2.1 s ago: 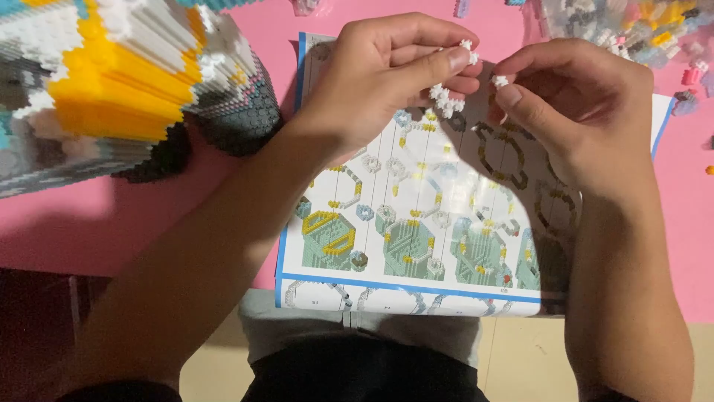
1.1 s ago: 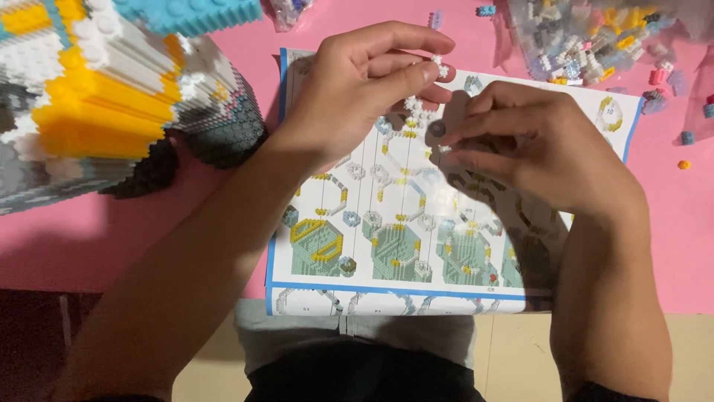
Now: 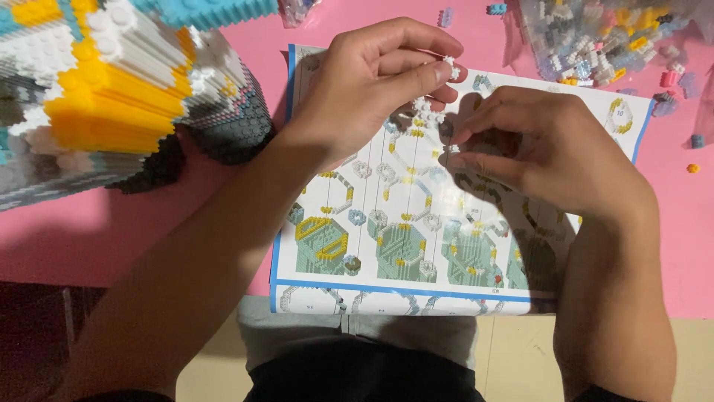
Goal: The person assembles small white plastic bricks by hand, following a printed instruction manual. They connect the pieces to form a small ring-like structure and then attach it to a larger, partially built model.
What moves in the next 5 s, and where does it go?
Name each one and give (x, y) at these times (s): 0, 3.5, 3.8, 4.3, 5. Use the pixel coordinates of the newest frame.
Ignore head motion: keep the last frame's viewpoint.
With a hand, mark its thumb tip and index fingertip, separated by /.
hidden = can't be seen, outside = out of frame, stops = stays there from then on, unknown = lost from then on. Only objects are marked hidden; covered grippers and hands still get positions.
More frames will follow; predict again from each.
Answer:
white brick ring assembly: (435, 94) (426, 71) (430, 72) (439, 64) (446, 71)
small white brick: hidden hidden (479, 64) (459, 68) (458, 64)
left hand: (446, 70)/(458, 55) (435, 47)/(442, 35) (436, 41)/(444, 29) (444, 54)/(451, 26) (449, 60)/(458, 38)
right hand: (456, 164)/(454, 145) outside/(492, 7) (477, 63)/(487, 59) (457, 78)/(485, 58) (455, 78)/(506, 65)

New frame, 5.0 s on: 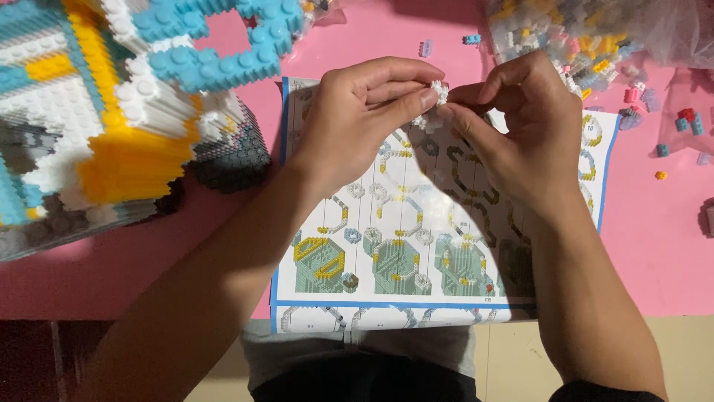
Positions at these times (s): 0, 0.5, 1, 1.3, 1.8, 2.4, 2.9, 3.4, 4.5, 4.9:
left hand: (434, 97)/(440, 76) (432, 96)/(440, 75) (433, 97)/(441, 77) (434, 99)/(442, 78) (434, 101)/(442, 83) (436, 106)/(444, 86) (435, 106)/(442, 85) (436, 107)/(443, 88) (441, 117)/(443, 94) (441, 116)/(443, 95)
right hand: (440, 112)/(486, 100) (441, 111)/(489, 105) (441, 111)/(489, 110) (441, 112)/(490, 112) (443, 116)/(494, 113) (444, 119)/(498, 119) (443, 122)/(501, 123) (447, 119)/(503, 125) (443, 121)/(508, 134) (445, 121)/(513, 140)

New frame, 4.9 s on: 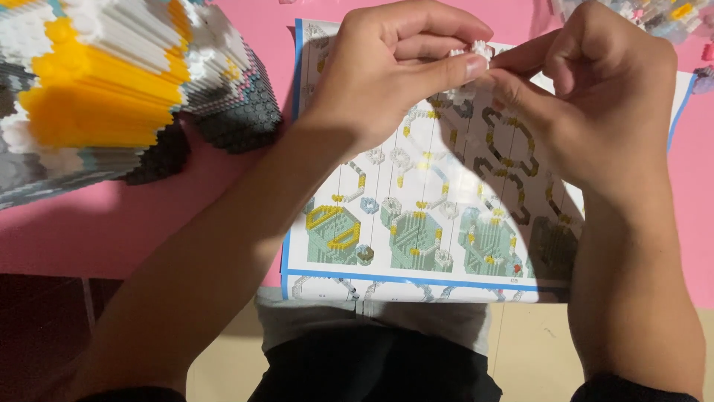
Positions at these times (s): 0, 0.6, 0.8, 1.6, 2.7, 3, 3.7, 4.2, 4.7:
white brick ring assembly: (470, 69) (475, 68) (475, 69) (479, 73) (441, 35) (450, 42) (451, 67) (453, 47) (458, 56)
small white brick: hidden hidden hidden hidden hidden (467, 139) (507, 58) (508, 46) (482, 47)
left hand: (482, 65)/(486, 38) (476, 55)/(494, 28) (478, 55)/(497, 33) (481, 63)/(501, 42) (458, 15)/outside (471, 22)/(462, 2) (473, 49)/(471, 3) (468, 38)/outside (469, 46)/(480, 11)
right hand: (484, 74)/(568, 95) (487, 72)/(579, 93) (486, 79)/(580, 93) (496, 84)/(585, 98) (460, 169)/(488, 134) (473, 145)/(485, 143) (510, 68)/(520, 65) (504, 58)/(518, 54) (486, 57)/(490, 43)

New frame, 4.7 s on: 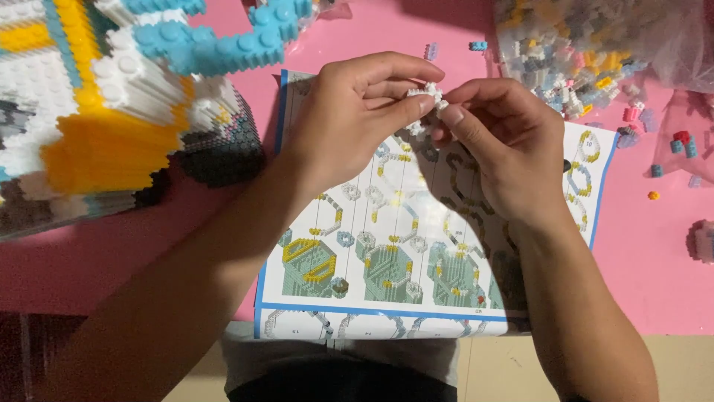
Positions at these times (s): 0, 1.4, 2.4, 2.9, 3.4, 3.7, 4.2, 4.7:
left hand: (433, 102)/(441, 75) (433, 105)/(440, 82) (440, 115)/(442, 84) (440, 114)/(439, 86) (431, 98)/(434, 81) (435, 104)/(437, 83) (440, 113)/(443, 81) (439, 109)/(445, 75)
right hand: (447, 112)/(450, 101) (450, 108)/(456, 104) (446, 116)/(459, 118) (513, 77)/(476, 101) (473, 97)/(467, 104) (450, 107)/(455, 118) stops

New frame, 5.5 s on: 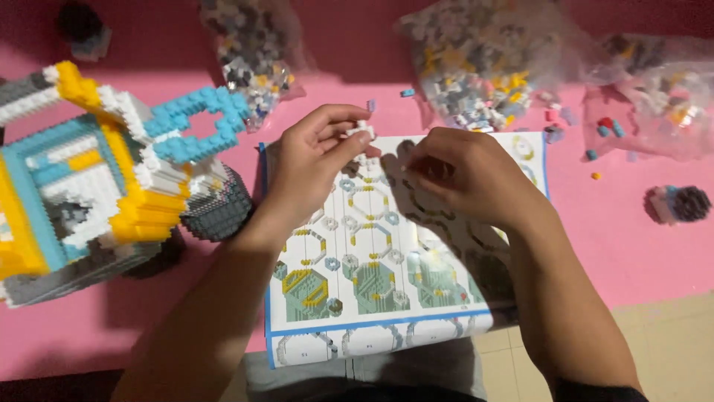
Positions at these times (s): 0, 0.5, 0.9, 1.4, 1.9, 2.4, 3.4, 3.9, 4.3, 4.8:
white brick ring assembly: (358, 143) (358, 140) (360, 138) (361, 130) (363, 141) (361, 139) (367, 149) (370, 153) (375, 150) (379, 156)
long white brick: hidden hidden hidden hidden hidden (408, 174) (415, 131) (421, 133) (409, 136) (400, 144)
left hand: (368, 136)/(368, 118) (367, 133)/(369, 117) (366, 132)/(367, 117) (367, 123)/(366, 111) (370, 135)/(369, 118) (367, 131)/(364, 114) (365, 132)/(376, 118) (365, 131)/(375, 121) (377, 137)/(382, 116) (383, 150)/(383, 126)
right hand: (413, 175)/(411, 169) (684, 149)/(669, 141) (688, 101)/(668, 74) unknown

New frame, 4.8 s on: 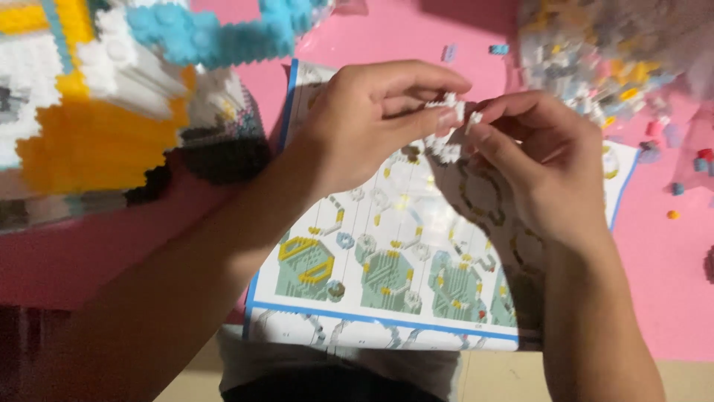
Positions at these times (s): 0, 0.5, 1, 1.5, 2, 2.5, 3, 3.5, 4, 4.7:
long white brick: (475, 117) (461, 124) (460, 127) (460, 128) (461, 127) (462, 129) (461, 131) (458, 131) hidden hidden
left hand: (456, 120)/(466, 87) (451, 120)/(464, 99) (453, 124)/(463, 106) (454, 125)/(463, 108) (453, 127)/(461, 108) (454, 129)/(461, 110) (453, 131)/(461, 112) (450, 128)/(460, 112) (460, 133)/(462, 100) (456, 117)/(419, 76)
right hand: (475, 129)/(483, 122) (465, 135)/(470, 121) (463, 139)/(472, 125) (464, 138)/(472, 126) (463, 136)/(471, 129) (463, 137)/(472, 130) (464, 137)/(472, 133) (457, 139)/(465, 135) (459, 141)/(492, 127) (454, 135)/(458, 147)

